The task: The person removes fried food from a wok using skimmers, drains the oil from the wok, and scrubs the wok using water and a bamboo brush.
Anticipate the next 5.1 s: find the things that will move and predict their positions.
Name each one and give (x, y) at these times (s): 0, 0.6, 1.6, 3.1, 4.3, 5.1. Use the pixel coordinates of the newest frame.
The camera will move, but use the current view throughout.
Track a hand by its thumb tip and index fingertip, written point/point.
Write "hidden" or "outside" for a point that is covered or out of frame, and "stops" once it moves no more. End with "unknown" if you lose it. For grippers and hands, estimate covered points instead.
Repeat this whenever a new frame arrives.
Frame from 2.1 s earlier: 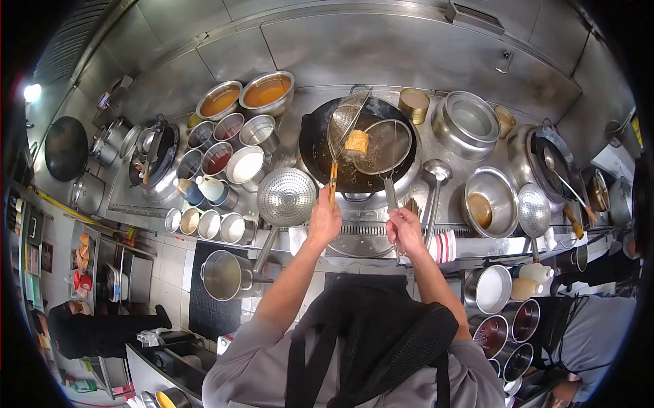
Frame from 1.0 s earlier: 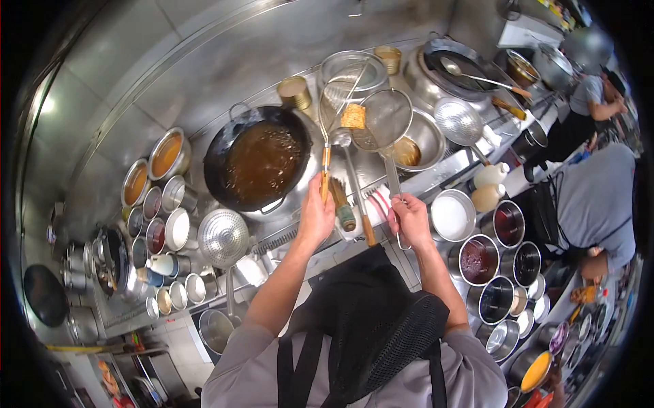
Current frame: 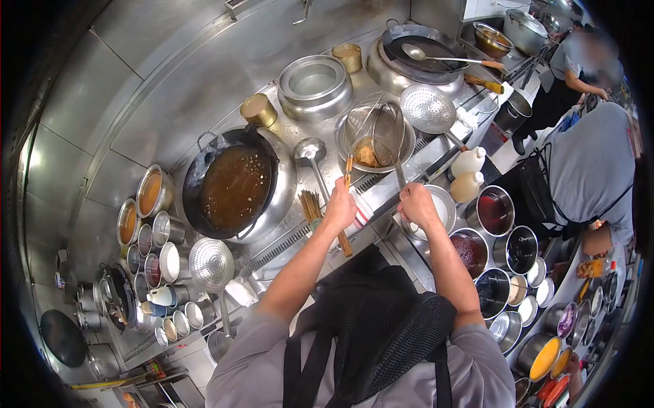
wire skimmer with wooden handle: (365, 126) (341, 108) (368, 143) stops
fine mesh skimmer with metal handle: (387, 135) (385, 127) (382, 120) (371, 134) stops
long steel ladle: (310, 151) (310, 151) (310, 151) (310, 151) (308, 146) (224, 119)
small white cloth: (241, 292) (241, 292) (241, 292) (242, 288) (234, 243) (244, 235)
left hand: (349, 197)/(342, 180) (334, 195)/(322, 178) (361, 202)/(361, 196) (245, 286)/(234, 289) (220, 241)/(237, 236) (246, 230)/(246, 228)
right hand: (405, 192)/(403, 199) (420, 198)/(418, 206) (395, 202)/(389, 203) (337, 249)/(333, 222) (307, 228)/(314, 227) (249, 195)/(256, 187)

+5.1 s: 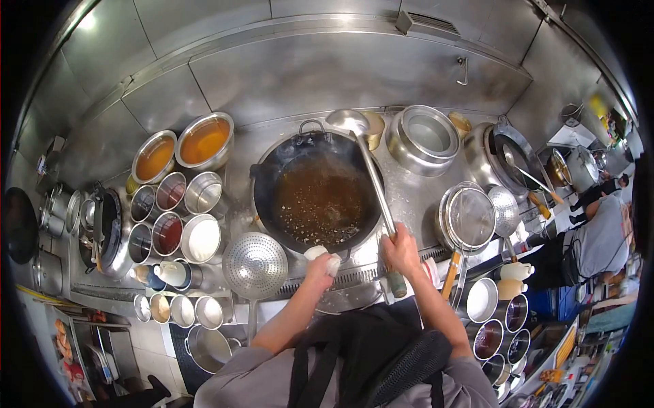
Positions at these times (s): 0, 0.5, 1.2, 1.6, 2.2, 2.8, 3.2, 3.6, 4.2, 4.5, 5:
black two-handled wok: (317, 192) (318, 193) (317, 195) (319, 195) (331, 194) (380, 194) (408, 190) (428, 186) (439, 184) (441, 183) (444, 181)
long steel ladle: (347, 122) (312, 126) (312, 125) (315, 127) (338, 119) (389, 118) (423, 120) (444, 121) (456, 121) (457, 121) (461, 120)
small white cloth: (323, 258) (322, 259) (320, 260) (319, 262) (331, 260) (375, 261) (407, 256) (433, 251) (450, 248) (456, 249) (460, 248)
left hand: (331, 254)/(328, 251) (331, 254)/(327, 251) (329, 253)/(327, 250) (328, 256)/(327, 253) (339, 254)/(336, 249) (376, 253)/(373, 249) (403, 249)/(401, 244) (425, 245)/(422, 241) (438, 242)/(436, 237) (443, 242)/(440, 236) (446, 241)/(443, 234)
right hand: (386, 236)/(395, 231) (365, 204)/(372, 196) (373, 179)/(374, 180) (371, 172)/(372, 176) (399, 174)/(402, 179) (453, 188)/(450, 192) (482, 193)/(479, 196) (502, 196)/(499, 198) (513, 195)/(513, 199) (515, 196)/(515, 199) (520, 198)/(520, 201)

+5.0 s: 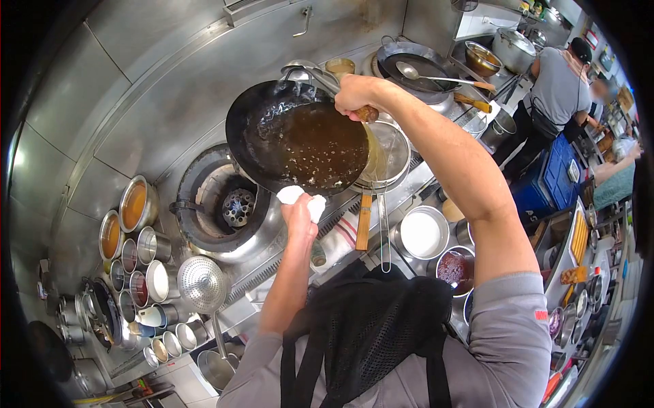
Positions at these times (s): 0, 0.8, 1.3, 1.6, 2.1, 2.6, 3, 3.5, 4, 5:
black two-handled wok: (296, 138) (299, 134) (298, 130) (298, 126) (309, 119) (344, 105) (364, 105) (235, 171) (217, 202) (219, 203)
long steel ladle: (300, 69) (308, 64) (311, 61) (315, 56) (339, 52) (412, 58) (436, 62) (212, 47) outside outside
small white cloth: (300, 200) (304, 196) (304, 193) (305, 190) (310, 185) (325, 178) (328, 178) (233, 240) (233, 261) (236, 261)
left hand: (308, 196)/(303, 191) (314, 192)/(306, 185) (314, 189)/(303, 182) (314, 187)/(299, 181) (319, 181)/(302, 178) (339, 182)/(316, 169) (338, 187)/(317, 164) (238, 237)/(234, 235) (233, 254)/(233, 253) (234, 252)/(235, 252)
right hand: (346, 110)/(350, 112) (351, 106)/(355, 107) (353, 105)/(356, 110) (357, 103)/(360, 108) (376, 108)/(378, 114) (430, 135)/(431, 144) (447, 156)/(449, 153) (273, 128)/(279, 125) (322, 38)/(323, 39) (353, 34)/(356, 34)

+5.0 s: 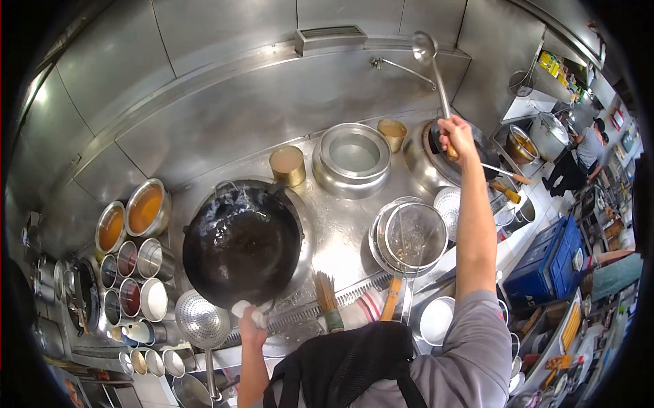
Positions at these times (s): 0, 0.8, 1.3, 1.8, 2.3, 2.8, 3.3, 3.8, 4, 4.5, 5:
long steel ladle: (424, 47) (429, 92) (425, 93) (437, 75) (364, 140) (354, 154) (302, 201) (315, 159) (360, 141) (362, 160) (286, 186)
small white cloth: (250, 312) (251, 313) (251, 317) (232, 347) (243, 354) stops
left hand: (253, 307)/(252, 305) (252, 307)/(256, 304) (254, 318)/(255, 312) (231, 341)/(228, 339) (245, 355)/(241, 353) (245, 353)/(226, 349) (269, 304)/(263, 302) (236, 259)/(225, 234) (200, 270)/(194, 261) (201, 347)/(195, 345) (271, 224)/(265, 221)
right hand: (440, 121)/(441, 121) (449, 164)/(452, 165) (452, 173)/(454, 170) (440, 197)/(444, 186) (378, 200)/(381, 201) (386, 205)/(377, 209) (379, 290)/(367, 281) (381, 252)/(381, 233) (393, 209)/(397, 195) (389, 196)/(390, 201) (368, 261)/(363, 253)

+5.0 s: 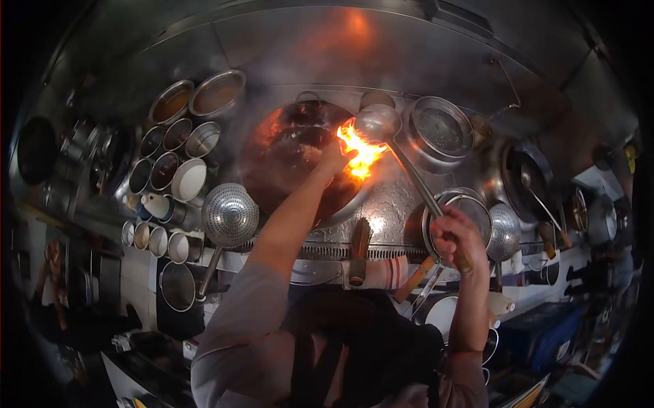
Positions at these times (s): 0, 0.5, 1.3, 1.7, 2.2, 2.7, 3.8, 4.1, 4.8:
long steel ladle: (377, 123) (393, 169) (363, 176) (313, 179) stops
small white cloth: (255, 264) (255, 264) (250, 256) (239, 240) (263, 237) (288, 227) (286, 227) (287, 226) (292, 215)
bamboo wok brush: (360, 251) (360, 251) (360, 251) (360, 251) (360, 251) (367, 227) (321, 148) (266, 154) (260, 152)
left hand: (349, 150)/(343, 145) (234, 190)/(224, 172) (249, 256)/(250, 248) (230, 228)/(247, 226) (250, 223)/(273, 228) (291, 220)/(292, 218) (290, 224)/(287, 217) (291, 224)/(288, 219) (300, 218)/(289, 220)
right hand: (442, 219)/(438, 210) (409, 231)/(417, 212) (359, 259)/(365, 255) (411, 278)/(422, 275) (387, 269)/(399, 263) (350, 262)/(371, 240) (320, 163)/(321, 146) (264, 169)/(275, 161) (258, 168)/(260, 167)

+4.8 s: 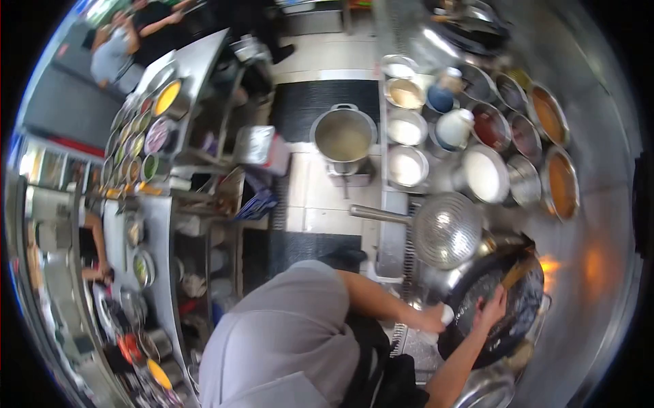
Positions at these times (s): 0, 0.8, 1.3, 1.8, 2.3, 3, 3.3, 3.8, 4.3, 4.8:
black two-handled wok: (493, 308) (492, 310) (495, 308) (493, 310) (494, 316) (491, 312) (491, 315) (495, 322) (501, 343) (494, 362)
small white cloth: (445, 315) (439, 324) (439, 322) (439, 324) (437, 326) (439, 307) (436, 313) (429, 332) (429, 354) (436, 358)
bamboo wok brush: (512, 278) (466, 343) (491, 294) (510, 323) (464, 342) (400, 396) (394, 386) (452, 385) (480, 376) (471, 400)
left hand: (442, 329)/(439, 306) (442, 331)/(440, 306) (441, 327)/(446, 314) (441, 331)/(447, 325) (442, 332)/(445, 327) (445, 314)/(443, 316) (441, 318)/(440, 318) (428, 339)/(441, 333) (429, 359)/(448, 347) (430, 362)/(453, 354)
right hand: (499, 290)/(498, 286) (456, 352)/(469, 346) (481, 311)/(487, 308) (494, 338)/(505, 337) (455, 364)/(465, 356) (368, 392)/(381, 405) (367, 383)/(379, 397) (426, 395)/(435, 391) (466, 392)/(472, 377) outside/(463, 400)

